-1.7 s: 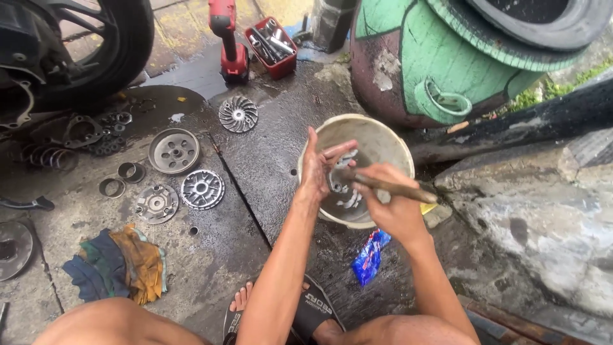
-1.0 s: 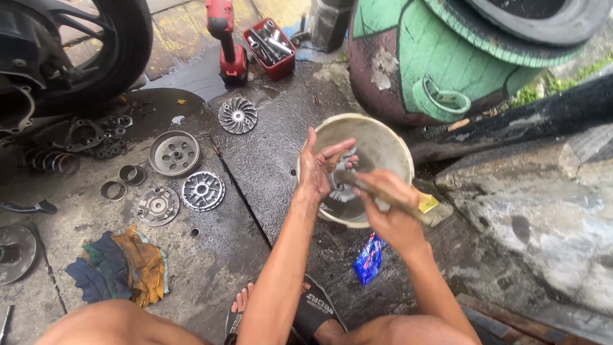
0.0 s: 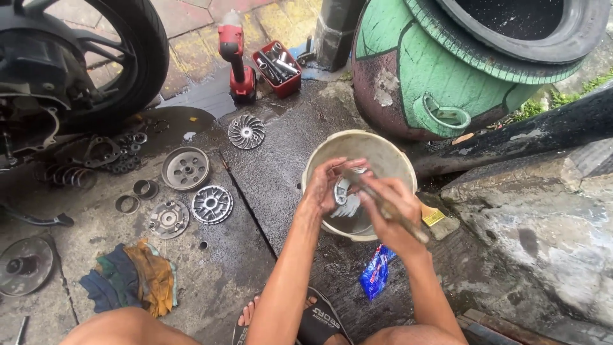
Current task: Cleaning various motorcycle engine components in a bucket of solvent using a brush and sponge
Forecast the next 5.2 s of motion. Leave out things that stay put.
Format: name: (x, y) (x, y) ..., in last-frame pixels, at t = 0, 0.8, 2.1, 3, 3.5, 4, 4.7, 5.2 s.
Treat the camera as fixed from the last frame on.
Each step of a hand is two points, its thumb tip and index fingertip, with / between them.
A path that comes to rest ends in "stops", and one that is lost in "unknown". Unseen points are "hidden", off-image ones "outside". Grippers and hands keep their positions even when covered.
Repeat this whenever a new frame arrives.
brown wooden-handled brush: (385, 205) (402, 202) (405, 188) (395, 187) (401, 185) (391, 194) (394, 189) (390, 199)
right hand: (358, 194)/(358, 180) (375, 189)/(377, 179) (380, 177)/(386, 167) (369, 177)/(372, 168) (378, 177)/(384, 166) (364, 183)/(367, 173) (370, 185)/(374, 173) (362, 192)/(364, 181)

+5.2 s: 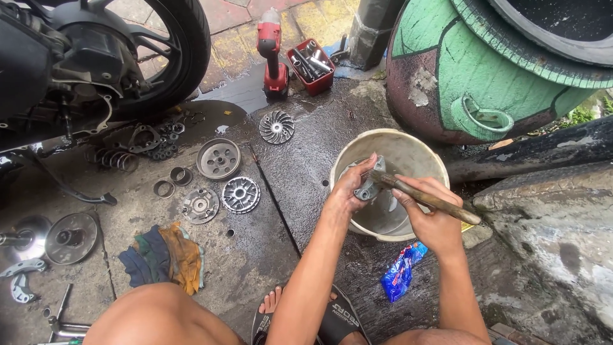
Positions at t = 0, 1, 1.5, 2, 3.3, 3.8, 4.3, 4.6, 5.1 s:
brown wooden-handled brush: (423, 197) (430, 208) (440, 201) (433, 204) (436, 201) (452, 200) (437, 196) (442, 205) (424, 201)
left hand: (374, 156)/(378, 161) (378, 158)/(382, 163) (376, 159)/(381, 163) (377, 159)/(382, 163) (380, 159)/(385, 164) (377, 159)/(382, 164) (380, 157)/(383, 159) (383, 159)/(383, 155) (381, 174)/(386, 163)
right hand: (394, 189)/(397, 177) (395, 201)/(399, 189) (410, 190)/(413, 180) (398, 198)/(401, 187) (400, 198)/(403, 186) (409, 194)/(416, 183) (408, 186)/(411, 177) (412, 185)/(410, 176) (416, 191)/(410, 177)

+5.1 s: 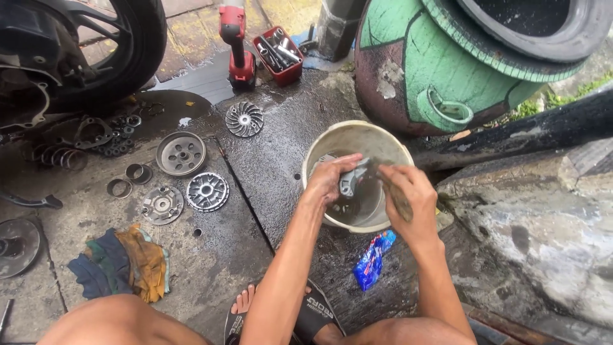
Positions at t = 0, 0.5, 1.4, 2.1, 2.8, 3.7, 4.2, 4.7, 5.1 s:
curved metal clutch shoe: (351, 177) (355, 179) hidden (355, 165) (355, 152) (348, 165) (348, 182) (336, 169) (337, 170)
brown wooden-handled brush: (395, 194) (410, 180) (388, 168) (395, 146) (403, 172) (393, 171) (406, 168) (353, 174) (402, 165)
left hand: (352, 167)/(357, 157) (351, 168)/(359, 154) (350, 163)/(361, 184) (346, 164)/(345, 164) (356, 159)/(362, 152) (330, 151)/(350, 162) (356, 141)/(350, 155) (320, 144)/(336, 153) (328, 144)/(341, 150)
right hand: (386, 185)/(381, 170) (388, 174)/(389, 165) (364, 170)/(366, 173) (384, 146)/(388, 140) (386, 178)/(386, 162) (376, 170)/(381, 162) (385, 159)/(391, 153) (357, 190)/(360, 181) (382, 162)/(387, 151)

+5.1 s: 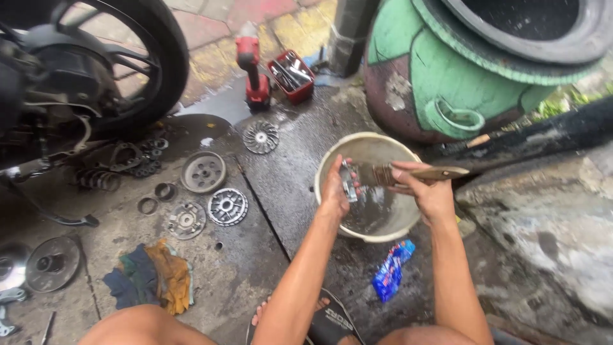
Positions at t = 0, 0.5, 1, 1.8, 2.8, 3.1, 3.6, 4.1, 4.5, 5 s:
curved metal clutch shoe: (348, 182) (356, 180) (355, 179) (355, 187) (358, 179) (355, 178) (361, 178) (354, 171) (347, 168) (362, 170)
brown wooden-handled brush: (410, 174) (406, 183) (413, 185) (394, 209) (408, 176) (419, 171) (400, 184) (394, 206) (395, 207) (388, 163)
left hand: (337, 157)/(350, 163) (348, 164)/(362, 163) (352, 160)/(362, 165) (335, 151)/(360, 162) (337, 150)/(352, 149) (346, 151)/(366, 160) (356, 166)/(364, 164) (350, 154)/(355, 156) (341, 155)/(347, 154) (379, 154)/(355, 169)
right hand: (390, 172)/(394, 161) (382, 187)/(384, 178) (384, 176)/(386, 171) (386, 207)/(372, 208) (402, 175)/(391, 174) (398, 166)/(396, 165) (381, 189)/(380, 188) (380, 209)/(377, 211) (375, 207)/(374, 211) (379, 173)/(390, 168)

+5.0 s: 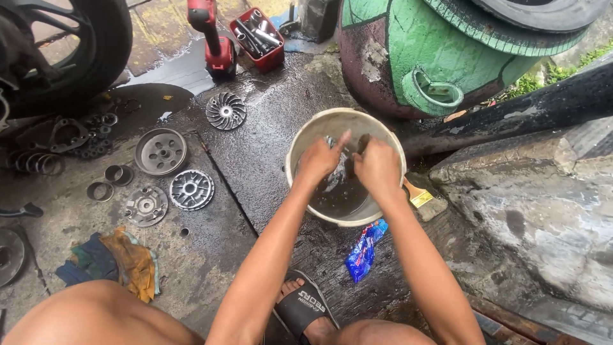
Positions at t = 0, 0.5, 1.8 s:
curved metal clutch shoe: (335, 151) hidden (344, 165)
brown wooden-handled brush: (362, 146) (323, 139) (323, 139)
left hand: (352, 135)/(329, 150) (317, 168)/(314, 172) (357, 141)/(363, 158)
right hand: (353, 156)/(364, 150) (337, 181)/(340, 185) (381, 120)/(384, 103)

